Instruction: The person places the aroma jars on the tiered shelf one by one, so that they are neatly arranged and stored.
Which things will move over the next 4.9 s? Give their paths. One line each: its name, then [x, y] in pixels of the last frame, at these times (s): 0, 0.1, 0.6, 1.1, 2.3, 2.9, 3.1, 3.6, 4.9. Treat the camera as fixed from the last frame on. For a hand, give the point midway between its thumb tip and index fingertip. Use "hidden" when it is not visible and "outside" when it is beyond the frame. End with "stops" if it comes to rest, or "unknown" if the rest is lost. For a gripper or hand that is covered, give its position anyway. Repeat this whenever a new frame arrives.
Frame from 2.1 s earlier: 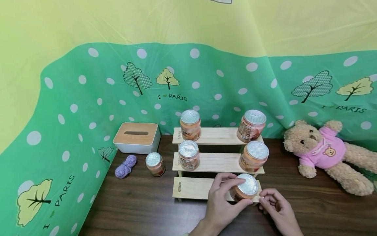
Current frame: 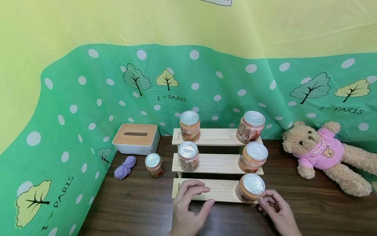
orange aroma jar with silver lid: [155, 165] [155, 165] [155, 165] [155, 165] [155, 164] [155, 164] [154, 164] [154, 165] [156, 173]
left hand: [218, 196] [213, 195] [192, 187] [168, 172] [161, 167] [160, 166] [160, 166] [160, 166] [164, 176]

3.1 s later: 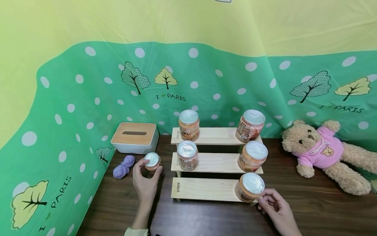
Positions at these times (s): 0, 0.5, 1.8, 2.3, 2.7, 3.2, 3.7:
orange aroma jar with silver lid: [153, 163] [153, 164] [155, 173] [165, 178] [174, 182] [184, 184] [187, 184]
left hand: [159, 165] [159, 166] [163, 176] [173, 181] [182, 185] [193, 187] [196, 188]

